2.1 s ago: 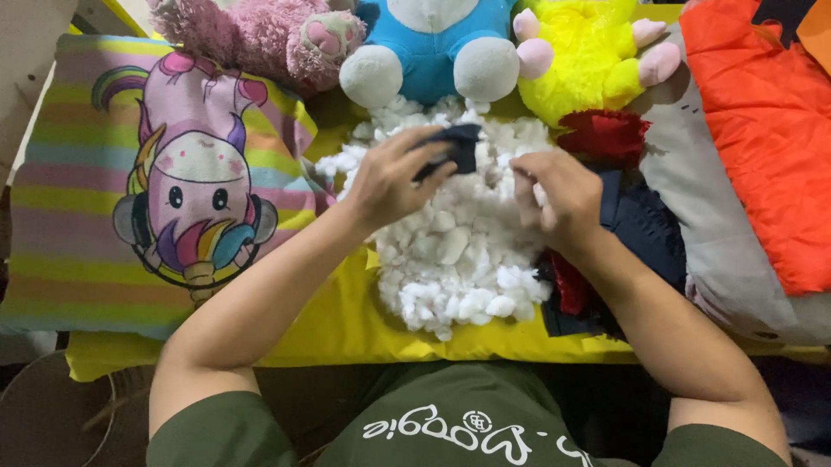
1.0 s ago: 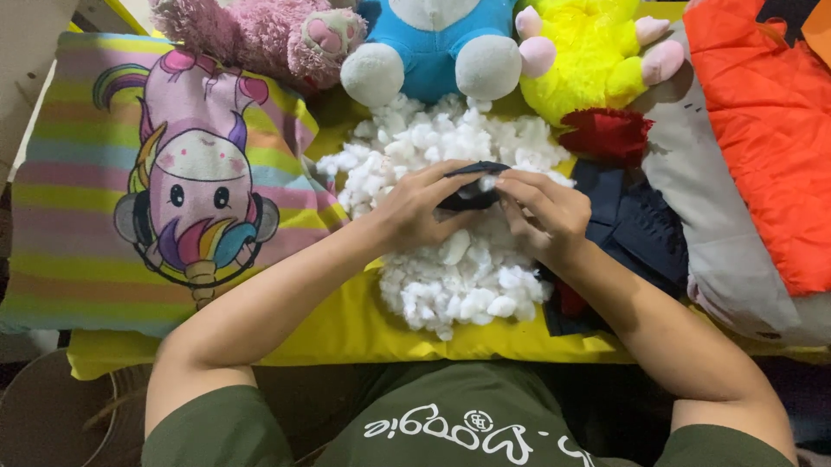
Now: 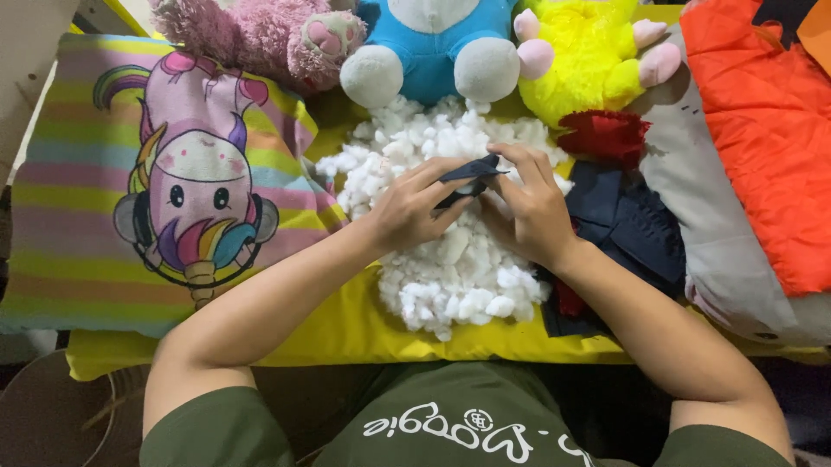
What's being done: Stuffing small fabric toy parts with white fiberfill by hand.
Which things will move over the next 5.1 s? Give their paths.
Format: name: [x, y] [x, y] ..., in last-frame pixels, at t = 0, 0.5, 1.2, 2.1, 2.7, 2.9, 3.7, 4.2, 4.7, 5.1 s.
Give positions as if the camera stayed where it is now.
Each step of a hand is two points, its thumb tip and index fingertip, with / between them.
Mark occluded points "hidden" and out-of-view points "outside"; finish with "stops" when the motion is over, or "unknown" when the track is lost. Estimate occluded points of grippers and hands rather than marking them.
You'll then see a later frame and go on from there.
small dark navy fabric pouch: [469, 179] [470, 180] [507, 153] [510, 153] [476, 165] [476, 173] [475, 160] [477, 173] [469, 176] [471, 177]
left hand: [471, 193]/[474, 178] [471, 194]/[474, 182] [440, 166]/[443, 160] [432, 154]/[426, 154] [443, 163]/[458, 165] [446, 170]/[463, 172] [443, 164]/[453, 160] [445, 165]/[458, 169] [442, 162]/[455, 164] [453, 169]/[463, 166]
right hand: [477, 185]/[486, 179] [471, 194]/[477, 182] [507, 170]/[522, 161] [502, 157]/[524, 157] [450, 178]/[466, 154] [453, 190]/[466, 163] [462, 173]/[467, 143] [461, 184]/[469, 171] [461, 192]/[471, 170] [459, 192]/[474, 165]

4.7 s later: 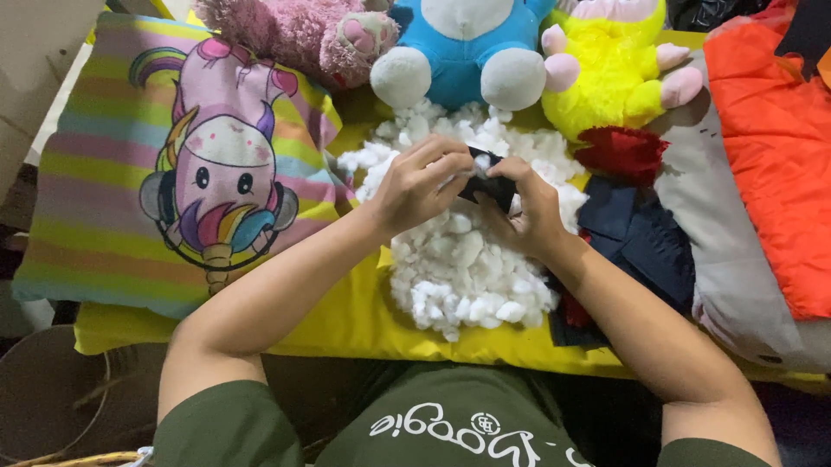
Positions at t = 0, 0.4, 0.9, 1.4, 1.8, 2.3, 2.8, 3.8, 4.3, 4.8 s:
left hand: [466, 163]/[479, 166] [475, 171]/[486, 169] [484, 167]/[489, 170] [482, 173]/[490, 168] [483, 176]/[486, 172] [458, 183]/[459, 173] [476, 179]/[481, 179] [472, 170]/[484, 165] [470, 177]/[488, 173] [465, 171]/[489, 174]
right hand: [479, 195]/[492, 174] [478, 195]/[495, 169] [484, 191]/[492, 183] [483, 189]/[489, 182] [485, 189]/[487, 179] [491, 177]/[494, 177] [475, 191]/[483, 184] [486, 184]/[492, 165] [483, 185]/[486, 158] [478, 191]/[482, 159]

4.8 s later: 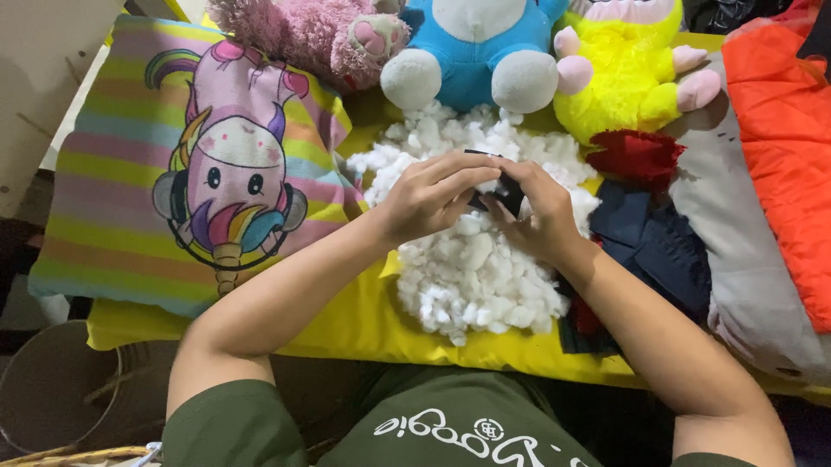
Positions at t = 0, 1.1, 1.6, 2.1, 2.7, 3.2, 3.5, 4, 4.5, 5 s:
small dark navy fabric pouch: [499, 184] [498, 182] [496, 184] [500, 184] [502, 178] [495, 175] [495, 176] [496, 166] stops
left hand: [473, 173]/[498, 176] [483, 188]/[494, 180] [480, 171]/[490, 167] [483, 173]/[491, 170] [500, 187]/[488, 176] [485, 182]/[484, 183] [483, 191]/[497, 168] [481, 180]/[494, 158] [484, 182]/[494, 153] [482, 180]/[497, 152]
right hand: [486, 193]/[491, 162] [487, 193]/[493, 163] [487, 194]/[493, 165] [494, 189]/[504, 169] [498, 183]/[516, 174] [495, 181]/[500, 170] [502, 174]/[505, 175] [488, 191]/[504, 163] [494, 185]/[496, 175] [492, 185]/[498, 177]

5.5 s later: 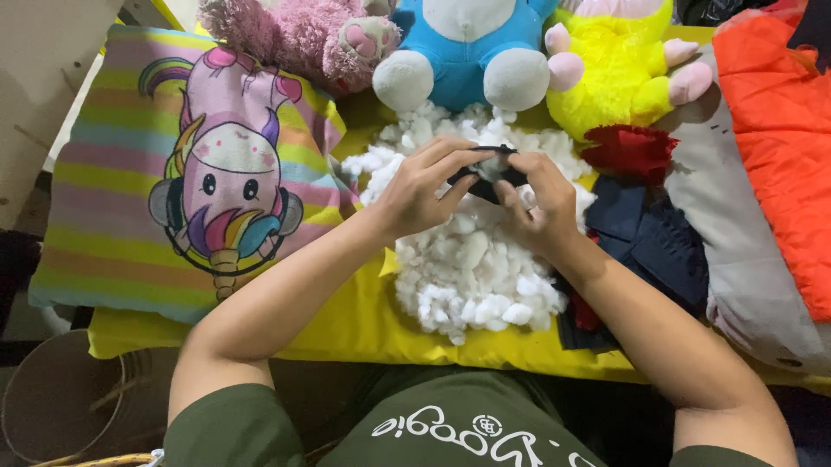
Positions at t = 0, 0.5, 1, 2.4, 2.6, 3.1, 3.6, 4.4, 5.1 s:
small dark navy fabric pouch: [490, 173] [488, 176] [487, 173] [481, 171] [485, 172] [492, 181] [486, 179] [487, 176] [425, 110]
left hand: [475, 171]/[492, 154] [474, 181]/[481, 173] [475, 177]/[485, 162] [479, 184]/[487, 161] [478, 186]/[489, 161] [484, 193]/[498, 169] [482, 189]/[489, 171] [479, 190]/[476, 180] [431, 118]/[433, 105]
right hand: [495, 181]/[504, 163] [499, 174]/[503, 171] [502, 174]/[506, 171] [477, 189]/[486, 178] [474, 190]/[479, 178] [476, 201]/[469, 182] [479, 194]/[484, 180] [486, 185]/[492, 184] [509, 191]/[499, 160]

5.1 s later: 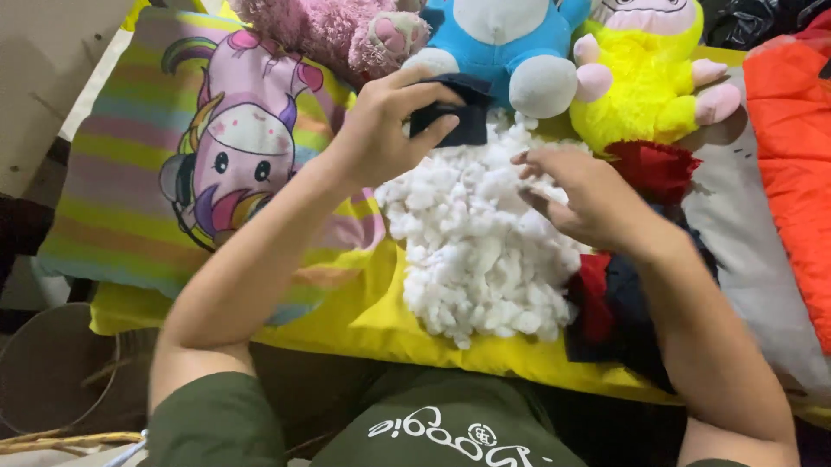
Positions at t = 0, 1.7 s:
small dark navy fabric pouch: [452, 110] [504, 137]
left hand: [457, 118]/[460, 105] [486, 99]/[485, 35]
right hand: [526, 198]/[518, 166] [527, 139]/[523, 127]

